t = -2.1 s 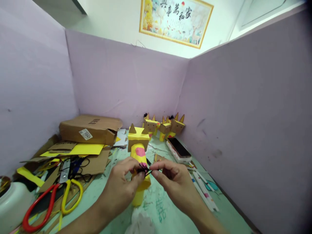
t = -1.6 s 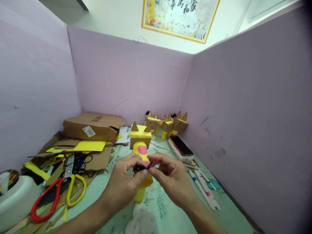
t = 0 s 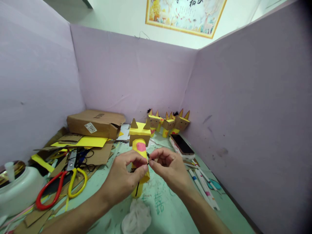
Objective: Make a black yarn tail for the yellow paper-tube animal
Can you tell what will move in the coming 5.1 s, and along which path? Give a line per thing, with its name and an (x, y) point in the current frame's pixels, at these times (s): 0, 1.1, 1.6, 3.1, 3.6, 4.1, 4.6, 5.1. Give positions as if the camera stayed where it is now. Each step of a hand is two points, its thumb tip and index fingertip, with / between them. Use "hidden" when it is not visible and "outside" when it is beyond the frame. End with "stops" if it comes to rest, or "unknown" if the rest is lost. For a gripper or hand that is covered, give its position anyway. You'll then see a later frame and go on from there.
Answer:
black yarn tail: (142, 166) (144, 168) (142, 173) (140, 185) (140, 177) (141, 177) (140, 176) (141, 175)
left hand: (147, 164)/(148, 168) (144, 164)/(144, 173) (142, 166)/(141, 172) (143, 172)/(146, 178) (137, 159)/(140, 158) (144, 165)/(141, 174) (141, 164)/(140, 171) (142, 163)/(145, 170)
right hand: (149, 162)/(149, 159) (149, 168)/(149, 157) (148, 169)/(153, 161) (150, 179)/(149, 169) (145, 172)/(144, 170) (146, 173)/(146, 172) (158, 181)/(158, 181) (146, 165)/(143, 164)

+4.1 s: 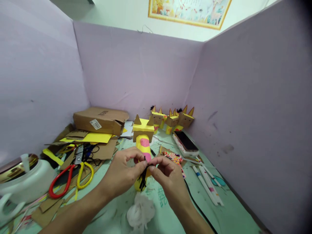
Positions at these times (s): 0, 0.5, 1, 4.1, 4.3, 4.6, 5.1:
yellow paper-tube animal with pink spots: (144, 147) (144, 147) (144, 147) (144, 138) (143, 139) (144, 135) (144, 135)
black yarn tail: (144, 172) (144, 170) (144, 169) (147, 153) stops
right hand: (150, 167)/(149, 167) (161, 176)/(161, 175) (150, 160)/(147, 159) (143, 170)/(141, 154) (148, 171)/(143, 153) (164, 147)/(162, 146) (160, 149)/(159, 145)

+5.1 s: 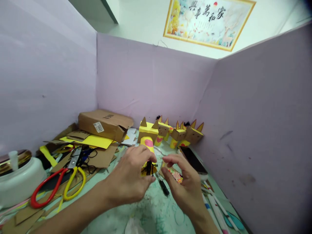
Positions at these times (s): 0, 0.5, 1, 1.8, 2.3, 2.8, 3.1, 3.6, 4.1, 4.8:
left hand: (150, 173)/(157, 163) (150, 155)/(153, 161) (143, 157)/(144, 163) (146, 158)/(148, 163) (146, 159)/(146, 165) (144, 159)/(145, 164) (144, 159)/(145, 163) (148, 157)/(147, 163) (147, 156)/(148, 160) (146, 158)/(148, 162)
right hand: (166, 167)/(164, 162) (153, 160)/(151, 157) (159, 163)/(158, 167) (153, 159)/(151, 162) (152, 160)/(150, 161) (157, 159)/(155, 164) (157, 160)/(155, 164) (153, 159)/(151, 162) (156, 158)/(155, 162) (157, 161)/(156, 164)

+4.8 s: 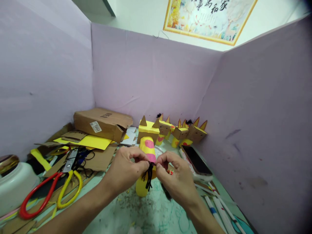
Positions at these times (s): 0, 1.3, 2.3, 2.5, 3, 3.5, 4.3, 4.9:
left hand: (147, 163)/(150, 168) (144, 160)/(146, 166) (147, 170)/(147, 178) (146, 163)/(146, 171) (142, 166)/(146, 170) (144, 168)/(148, 171) (145, 166)/(138, 173) (148, 162)/(147, 165)
right hand: (160, 165)/(158, 169) (162, 170)/(163, 173) (155, 171)/(149, 170) (154, 170)/(150, 170) (154, 170)/(150, 170) (154, 170)/(150, 170) (151, 170)/(149, 164) (154, 161)/(148, 158)

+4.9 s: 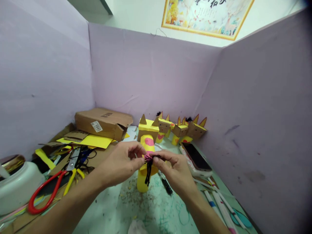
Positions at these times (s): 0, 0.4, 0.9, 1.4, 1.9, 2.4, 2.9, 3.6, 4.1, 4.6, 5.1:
black yarn tail: (149, 166) (149, 169) (149, 167) (150, 167) (149, 166) (150, 171) (150, 158) stops
left hand: (147, 159)/(146, 161) (153, 157)/(155, 158) (145, 153)/(143, 159) (144, 159)/(149, 147) (150, 154)/(151, 160) (136, 173)/(155, 175) (149, 159)/(154, 164) (149, 161)/(152, 165) (150, 162)/(151, 167) (153, 162)/(149, 170) (152, 161)/(149, 166)
right hand: (153, 158)/(148, 155) (153, 159)/(147, 156) (156, 160)/(152, 162) (157, 160)/(152, 160) (154, 159)/(151, 158) (152, 155)/(150, 159) (163, 149)/(162, 146) (154, 159)/(153, 163) (154, 159)/(152, 160) (152, 159)/(153, 160) (156, 155)/(158, 159)

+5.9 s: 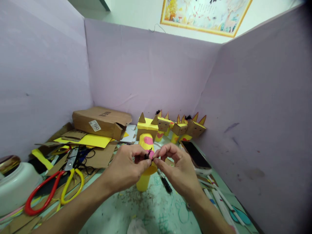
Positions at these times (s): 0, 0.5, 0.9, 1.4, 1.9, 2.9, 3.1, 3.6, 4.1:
left hand: (151, 159)/(150, 165) (148, 159)/(147, 167) (148, 160)/(147, 168) (144, 157)/(144, 162) (146, 158)/(147, 163) (139, 155)/(138, 161) (142, 155)/(140, 160) (147, 159)/(147, 163) (143, 166)/(145, 153)
right hand: (154, 158)/(158, 158) (154, 160)/(156, 155) (155, 161)/(157, 154) (157, 163)/(158, 157) (153, 162)/(149, 160) (157, 157)/(157, 163) (159, 152)/(158, 157) (151, 160)/(148, 155) (156, 155)/(156, 161)

